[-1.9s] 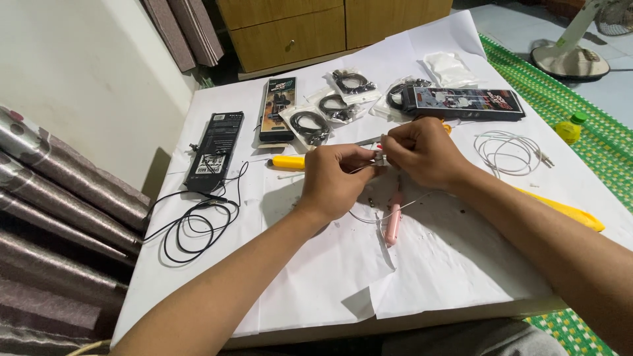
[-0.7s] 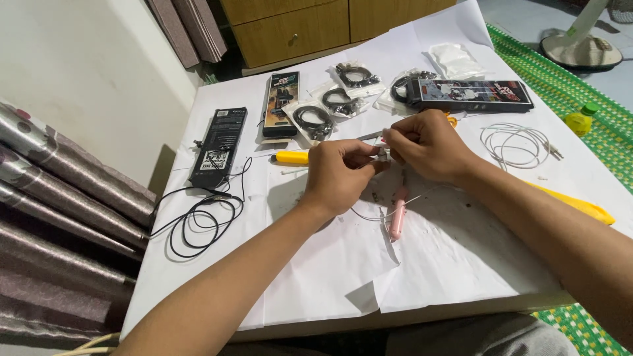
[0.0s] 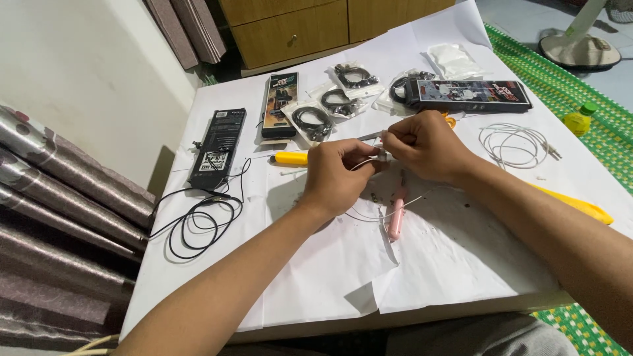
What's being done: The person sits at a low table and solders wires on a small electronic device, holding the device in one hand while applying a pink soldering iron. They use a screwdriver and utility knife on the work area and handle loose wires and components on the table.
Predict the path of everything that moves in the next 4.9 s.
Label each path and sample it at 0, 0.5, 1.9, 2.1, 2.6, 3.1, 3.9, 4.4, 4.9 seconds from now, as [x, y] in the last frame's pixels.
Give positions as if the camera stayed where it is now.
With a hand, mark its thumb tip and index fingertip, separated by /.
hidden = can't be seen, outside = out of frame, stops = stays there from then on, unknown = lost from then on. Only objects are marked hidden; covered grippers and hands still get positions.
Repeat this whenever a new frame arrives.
white wired earphones: [382, 155] [384, 154] [378, 145] [377, 144] [374, 140] stops
left hand: [375, 166]/[379, 151] [377, 165]/[380, 149] [374, 161]/[377, 149] [377, 154]/[377, 149] [374, 146]/[377, 144] [366, 137]/[373, 138] stops
right hand: [389, 139]/[404, 165] [389, 135]/[401, 167] [394, 133]/[411, 160] [388, 131]/[412, 158] [383, 127]/[402, 158] [389, 121]/[401, 151] [391, 130]/[399, 156] [387, 137]/[401, 161] [392, 128]/[400, 158]

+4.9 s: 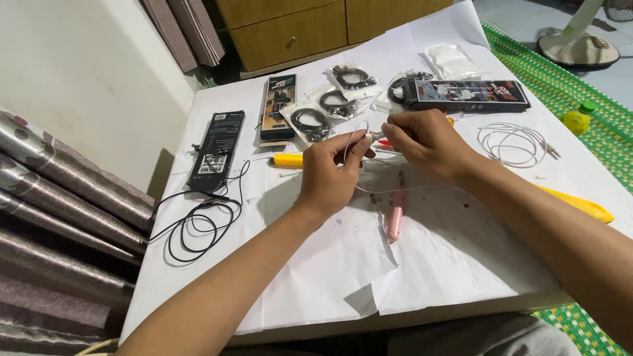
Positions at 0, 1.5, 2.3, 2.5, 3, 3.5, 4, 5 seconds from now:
white wired earphones: [372, 135] [372, 136] [369, 134] [371, 137] [372, 136] [376, 139] [377, 138] [384, 144]
left hand: [368, 139]/[373, 135] [369, 138]/[372, 132] [367, 137]/[369, 130] [369, 139]/[372, 132] [369, 139]/[371, 134] [375, 142]/[377, 140] [373, 141]/[375, 140] [382, 153]/[384, 151]
right hand: [390, 127]/[398, 158] [392, 128]/[400, 154] [385, 132]/[396, 157] [390, 124]/[395, 153] [390, 129]/[396, 157] [391, 126]/[405, 155] [395, 131]/[405, 161] [396, 127]/[416, 151]

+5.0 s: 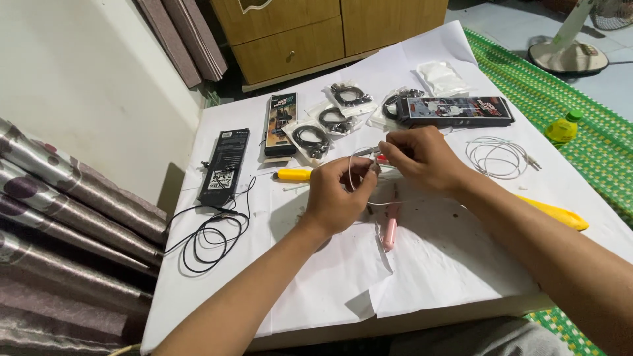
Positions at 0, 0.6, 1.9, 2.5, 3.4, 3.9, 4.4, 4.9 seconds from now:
white wired earphones: [375, 164] [374, 157] [371, 161] [367, 163] [336, 184] [322, 171] [333, 179] [343, 198]
left hand: [373, 173]/[375, 171] [370, 171]/[372, 161] [361, 160]/[368, 161] [358, 155]/[366, 169] [337, 184]/[339, 174] [316, 166]/[331, 166] [331, 184]/[331, 172] [349, 209]/[348, 194]
right hand: [386, 149]/[403, 170] [385, 154]/[398, 176] [382, 158]/[400, 179] [383, 159]/[402, 178] [377, 173]/[370, 152] [374, 156]/[378, 157] [380, 173]/[375, 161] [461, 184]/[472, 170]

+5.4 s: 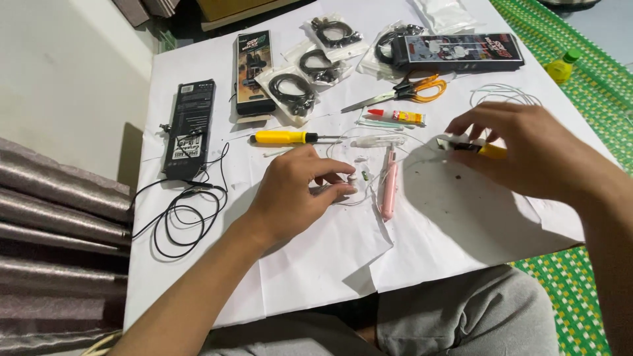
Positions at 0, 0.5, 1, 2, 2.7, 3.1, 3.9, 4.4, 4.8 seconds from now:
white wired earphones: [351, 180] [352, 180] [355, 181] [354, 180] [353, 183] [365, 189] [381, 204] stops
pink soldering iron: [389, 186] [389, 186] [389, 186] [389, 186] [387, 213] [474, 180] [434, 209] [426, 200] [428, 206]
yellow utility knife: [493, 151] [519, 160] [523, 164] [524, 166] [529, 171] stops
left hand: [352, 190]/[352, 174] [350, 192]/[353, 173] [353, 194]/[356, 177] [353, 194]/[355, 175] [349, 194]/[351, 179] [357, 202]/[370, 187] [372, 211]/[375, 208] [369, 211]/[373, 213] [373, 209]/[376, 214]
right hand: [461, 159]/[454, 136] [506, 170]/[504, 128] [463, 160]/[444, 128] [458, 155]/[445, 124] [413, 211]/[399, 200] [464, 200]/[474, 173] [432, 222]/[420, 207] [431, 211]/[424, 200] [430, 216]/[426, 206]

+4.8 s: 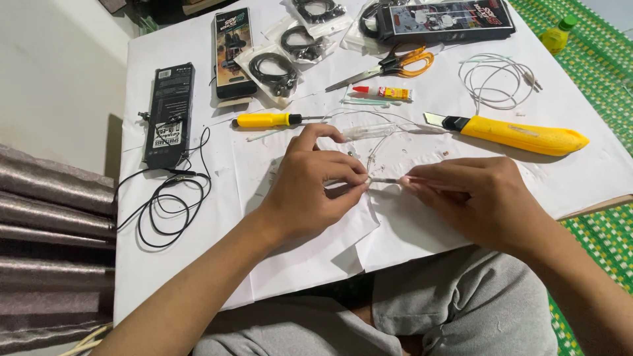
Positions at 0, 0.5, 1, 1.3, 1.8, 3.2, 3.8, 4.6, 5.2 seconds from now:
white wired earphones: [368, 180] [366, 182] [365, 183] [368, 186] [368, 183] [368, 184] [368, 181] [374, 165] [376, 166]
pink soldering iron: [415, 182] [413, 184] [407, 183] [398, 185] [392, 184] [390, 185] [400, 170] stops
left hand: [358, 187]/[361, 192] [357, 189]/[361, 192] [365, 191]/[355, 194] [364, 190]/[359, 172] [366, 191]/[368, 152] [369, 189]/[365, 153] [375, 193]/[353, 165] [370, 167]/[372, 162] [371, 175]/[375, 158]
right hand: [416, 192]/[413, 181] [417, 190]/[412, 181] [415, 191]/[404, 180] [404, 192]/[402, 187] [400, 193]/[394, 183] [398, 191]/[389, 183] [404, 173]/[400, 168] [411, 188]/[394, 172] [409, 186]/[389, 170]

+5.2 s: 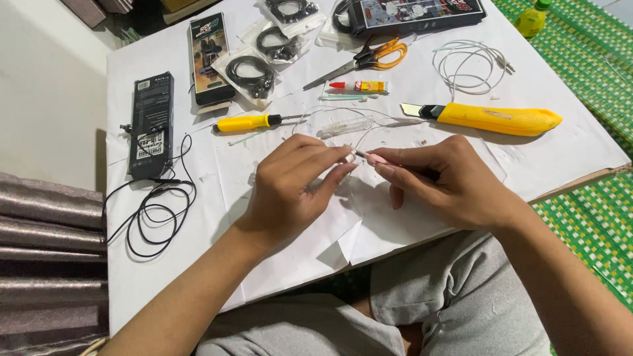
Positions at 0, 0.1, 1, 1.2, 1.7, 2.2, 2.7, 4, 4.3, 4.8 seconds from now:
white wired earphones: [351, 157] [351, 160] [354, 160] [337, 147] [257, 89] [254, 91] [261, 98] stops
pink soldering iron: [381, 161] [381, 163] [378, 163] [371, 156] [278, 70] [283, 90] [283, 98] stops
left hand: [348, 167]/[350, 150] [348, 169]/[351, 152] [351, 169]/[353, 158] [335, 153]/[338, 143] [245, 81]/[259, 88] [255, 93]/[258, 88] [262, 100]/[263, 97] [268, 101]/[265, 98] [264, 100]/[259, 93] [265, 100]/[260, 91]
right hand: [387, 175]/[367, 161] [384, 177]/[365, 161] [381, 174]/[365, 162] [377, 168]/[357, 157] [287, 74]/[273, 71] [286, 95]/[280, 93] [286, 100]/[278, 93] [289, 105]/[274, 93] stops

